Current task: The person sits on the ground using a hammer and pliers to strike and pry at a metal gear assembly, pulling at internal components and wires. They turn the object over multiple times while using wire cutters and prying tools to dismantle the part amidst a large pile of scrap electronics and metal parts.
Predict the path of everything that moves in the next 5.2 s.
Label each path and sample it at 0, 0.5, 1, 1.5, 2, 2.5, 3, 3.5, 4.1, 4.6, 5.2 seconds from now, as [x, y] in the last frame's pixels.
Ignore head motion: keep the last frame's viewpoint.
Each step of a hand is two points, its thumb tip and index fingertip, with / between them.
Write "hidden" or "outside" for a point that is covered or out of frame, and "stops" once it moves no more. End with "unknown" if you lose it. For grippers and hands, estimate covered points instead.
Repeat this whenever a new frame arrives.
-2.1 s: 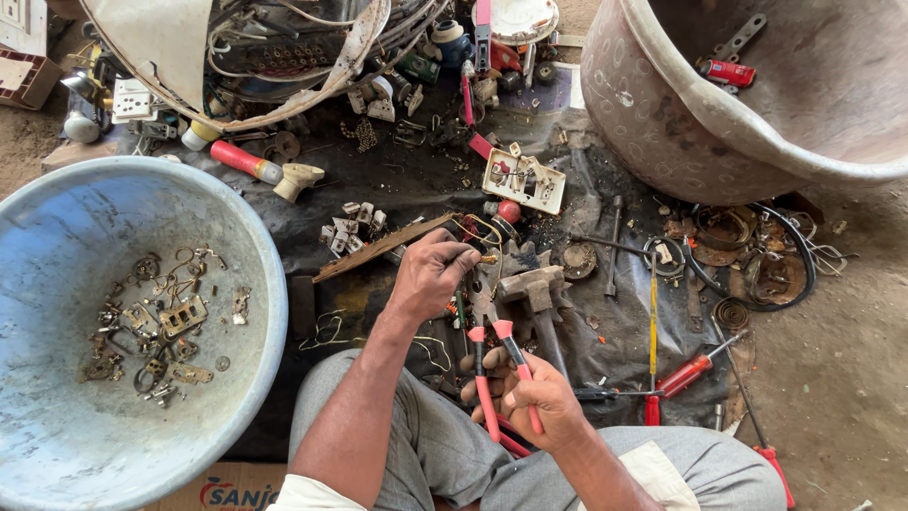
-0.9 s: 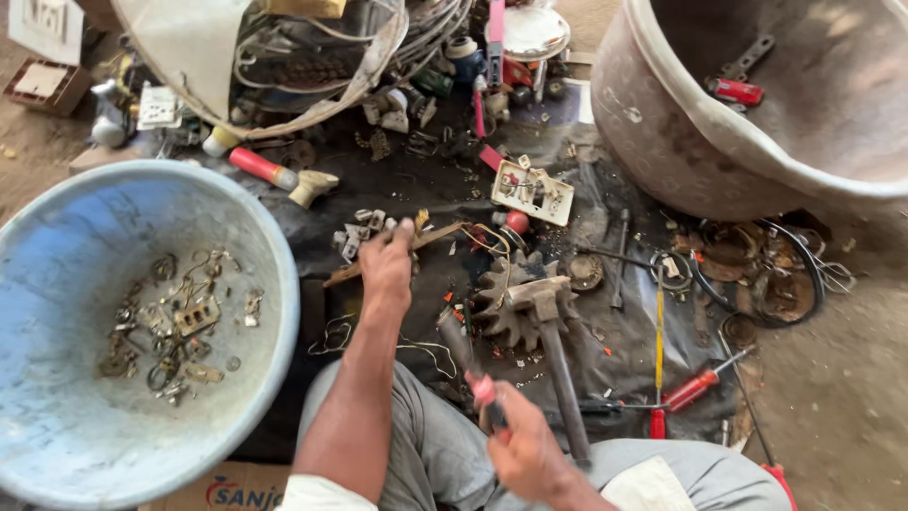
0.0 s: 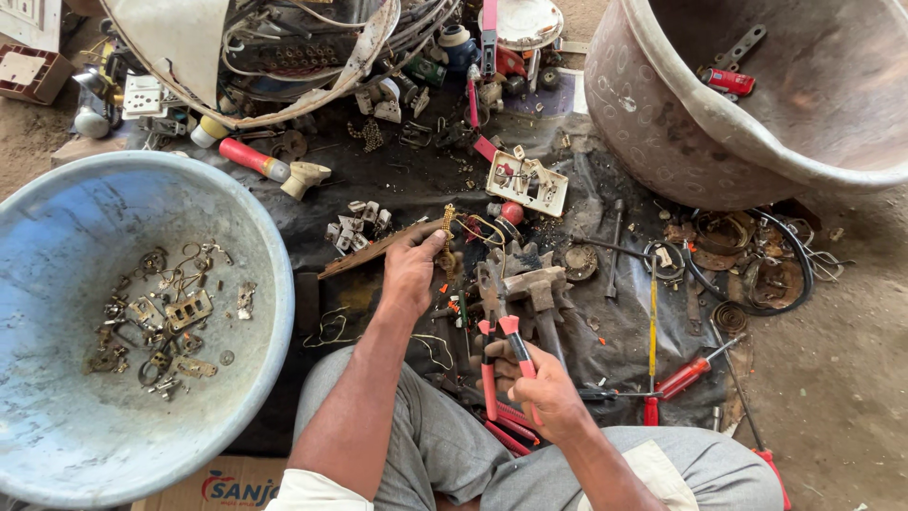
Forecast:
red and black handled pliers: [498, 334] [489, 343] [531, 313] [543, 299] [505, 329] [497, 334] [500, 331] [501, 325] [504, 333] [498, 328] [501, 327]
gold metal wristwatch with link band: [448, 241] [452, 249] [489, 291] [513, 298] [468, 248] [472, 257] [471, 257] [471, 253] [471, 243] [469, 249] [473, 260]
left hand: [439, 233]/[448, 227] [428, 230]/[447, 226] [477, 267]/[486, 268] [516, 316]/[518, 314] [460, 245]/[465, 244] [464, 252]/[468, 258] [471, 252]/[470, 261] [473, 249]/[473, 257] [462, 242]/[466, 247] [464, 243]/[467, 243] [473, 251]/[475, 262]
right hand: [517, 394]/[491, 352] [510, 404]/[484, 364] [503, 342]/[507, 323] [538, 324]/[530, 324] [500, 372]/[495, 351] [494, 379]/[490, 365] [497, 376]/[496, 366] [505, 369]/[503, 351] [510, 387]/[507, 365] [494, 374]/[488, 349] [496, 370]/[495, 351]

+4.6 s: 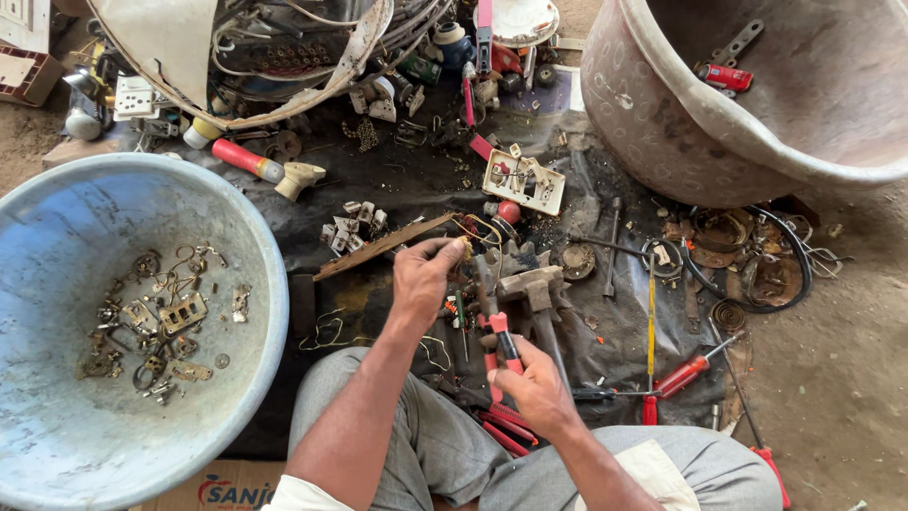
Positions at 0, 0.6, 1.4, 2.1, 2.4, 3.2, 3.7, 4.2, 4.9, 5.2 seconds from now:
left hand: [460, 243]/[464, 242] [470, 251]/[472, 261] [468, 256]/[470, 256] [467, 255]/[468, 264] [466, 254]/[468, 261] [443, 237]/[448, 236] [456, 248]/[453, 239] [464, 253]/[454, 253] [453, 247]/[448, 242] [457, 249]/[454, 240]
right hand: [492, 374]/[486, 349] [494, 370]/[492, 350] [495, 372]/[490, 352] [498, 371]/[494, 354] [508, 360]/[514, 333] [489, 385]/[480, 364] [490, 376]/[485, 360] [501, 368]/[503, 337] [501, 368]/[495, 352] [496, 381]/[490, 362]

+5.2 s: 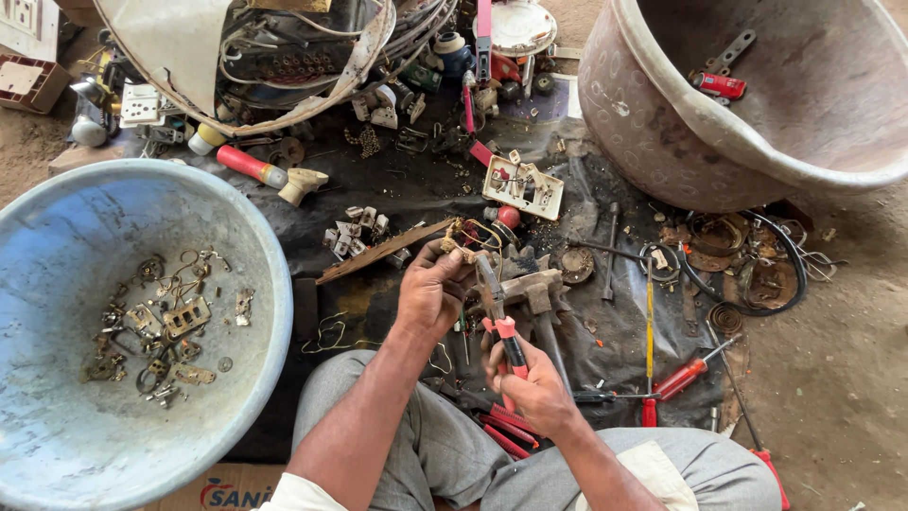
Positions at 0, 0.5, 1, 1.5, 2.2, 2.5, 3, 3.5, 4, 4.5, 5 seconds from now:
red and black handled pliers: [501, 331] [501, 330] [483, 343] [465, 366] [472, 370] stops
gold metal wristwatch with link band: [458, 250] [461, 244] [467, 251] [486, 272] [518, 319] [517, 314] [545, 303] [580, 273] [584, 266] [576, 266] [583, 264]
left hand: [457, 253]/[454, 244] [459, 253]/[458, 238] [449, 262]/[458, 247] [464, 285]/[474, 287] [501, 297]/[509, 293] [499, 285]/[502, 283] [495, 273]/[502, 274] [486, 266]/[490, 265] stops
right hand: [497, 384]/[490, 365] [494, 381]/[493, 364] [494, 389]/[490, 373] [479, 366]/[483, 340] [529, 327]/[518, 310] [521, 327]/[519, 308] [557, 312]/[560, 297] [581, 265]/[585, 257] [596, 259]/[602, 252] [585, 270]/[593, 260] [592, 256]/[595, 248]

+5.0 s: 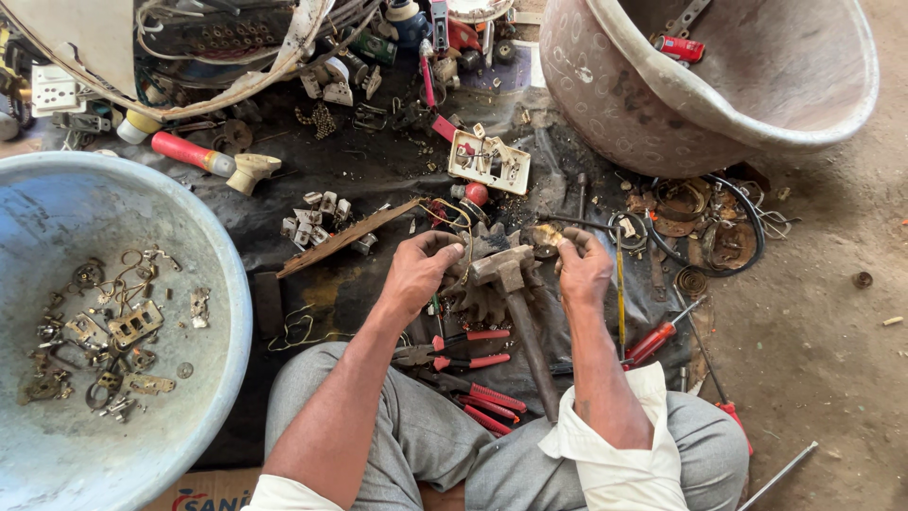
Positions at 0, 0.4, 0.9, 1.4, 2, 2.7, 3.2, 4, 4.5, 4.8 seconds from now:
red and black handled pliers: [447, 352] [447, 352] [447, 352] [439, 352] [466, 313] [477, 311] [508, 316] [477, 316] [497, 303] [488, 304]
gold metal wristwatch with link band: [552, 237] [514, 276] [467, 236] [448, 224] [439, 235] [452, 243] [418, 252] [447, 239] [441, 227] [452, 233]
left hand: [461, 247]/[463, 244] [493, 272]/[496, 252] [452, 239]/[459, 244] [431, 231]/[443, 232] [426, 234]/[431, 244] [443, 244]/[445, 241] [420, 220]/[436, 236] [442, 234]/[428, 246] [426, 226]/[420, 240] [439, 233]/[435, 246]
right hand: [560, 229]/[562, 220] [529, 261]/[511, 260] [480, 351]/[483, 321] [457, 368]/[466, 358] [474, 356]/[459, 330] [485, 358]/[460, 317] [537, 360]/[507, 333] [515, 370]/[480, 333] [504, 356]/[487, 318] [496, 348]/[487, 311]

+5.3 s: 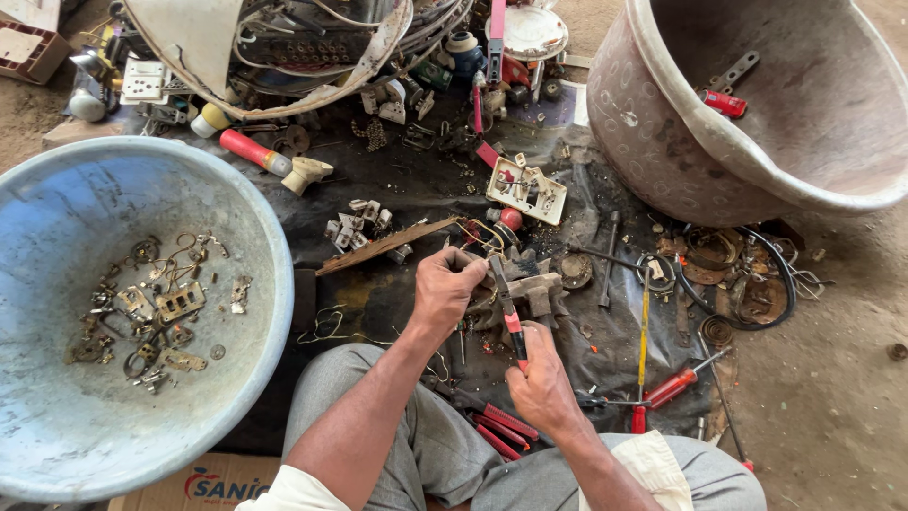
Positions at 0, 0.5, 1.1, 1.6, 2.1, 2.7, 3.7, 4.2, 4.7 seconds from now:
red and black handled pliers: [512, 325] [527, 313] [515, 318] [502, 328] [489, 347] [457, 371] [471, 377] stops
gold metal wristwatch with link band: [490, 264] [497, 270] [485, 265] [477, 264] [433, 243] [451, 240] [457, 249] [459, 263] [486, 260]
left hand: [483, 260]/[478, 271] [490, 272]/[493, 271] [476, 257]/[487, 251] [473, 260]/[476, 260] [427, 229]/[430, 231] [454, 237]/[459, 235] [469, 245]/[469, 249] [451, 230]/[468, 234] [476, 271]/[494, 232]
right hand: [517, 367]/[513, 329] [533, 342]/[533, 317] [508, 367]/[508, 346] [509, 373]/[500, 329] [509, 390]/[488, 355] [482, 388]/[474, 359] [548, 198]/[549, 194] [554, 215]/[553, 202] [566, 261]/[566, 242]

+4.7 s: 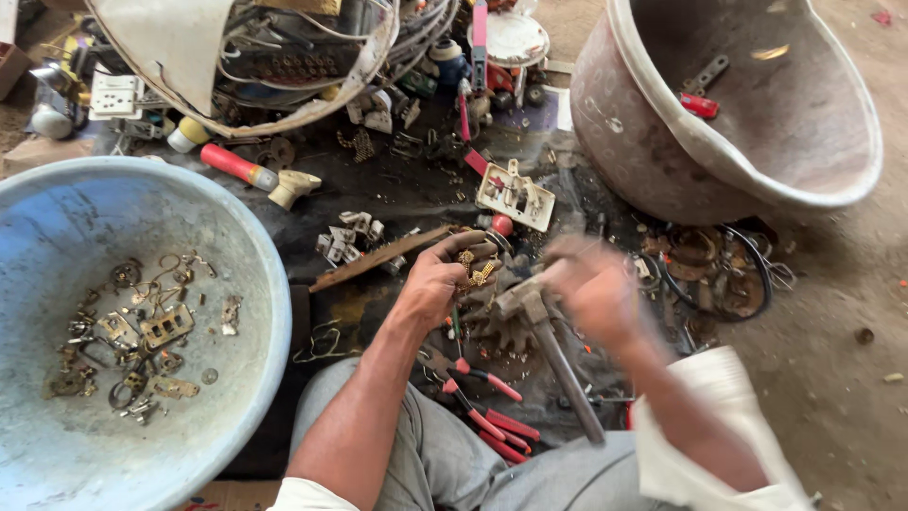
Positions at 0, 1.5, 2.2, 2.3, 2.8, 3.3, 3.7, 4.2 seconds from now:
gold metal wristwatch with link band: [477, 267] [510, 295] [517, 296] [512, 296] [507, 293] [502, 295] [508, 294] [521, 299]
left hand: [468, 278]/[483, 238] [505, 305]/[507, 297] [508, 304]/[509, 296] [503, 296]/[505, 293] [501, 282]/[501, 300] [498, 283]/[500, 289] [495, 283]/[504, 294] [486, 270]/[492, 278]
right hand: [558, 266]/[557, 247] [538, 300]/[512, 292] [525, 298]/[519, 286] [523, 297]/[516, 286] [510, 304]/[517, 282] [507, 298]/[509, 285] [534, 285]/[520, 282] [548, 276]/[519, 274]

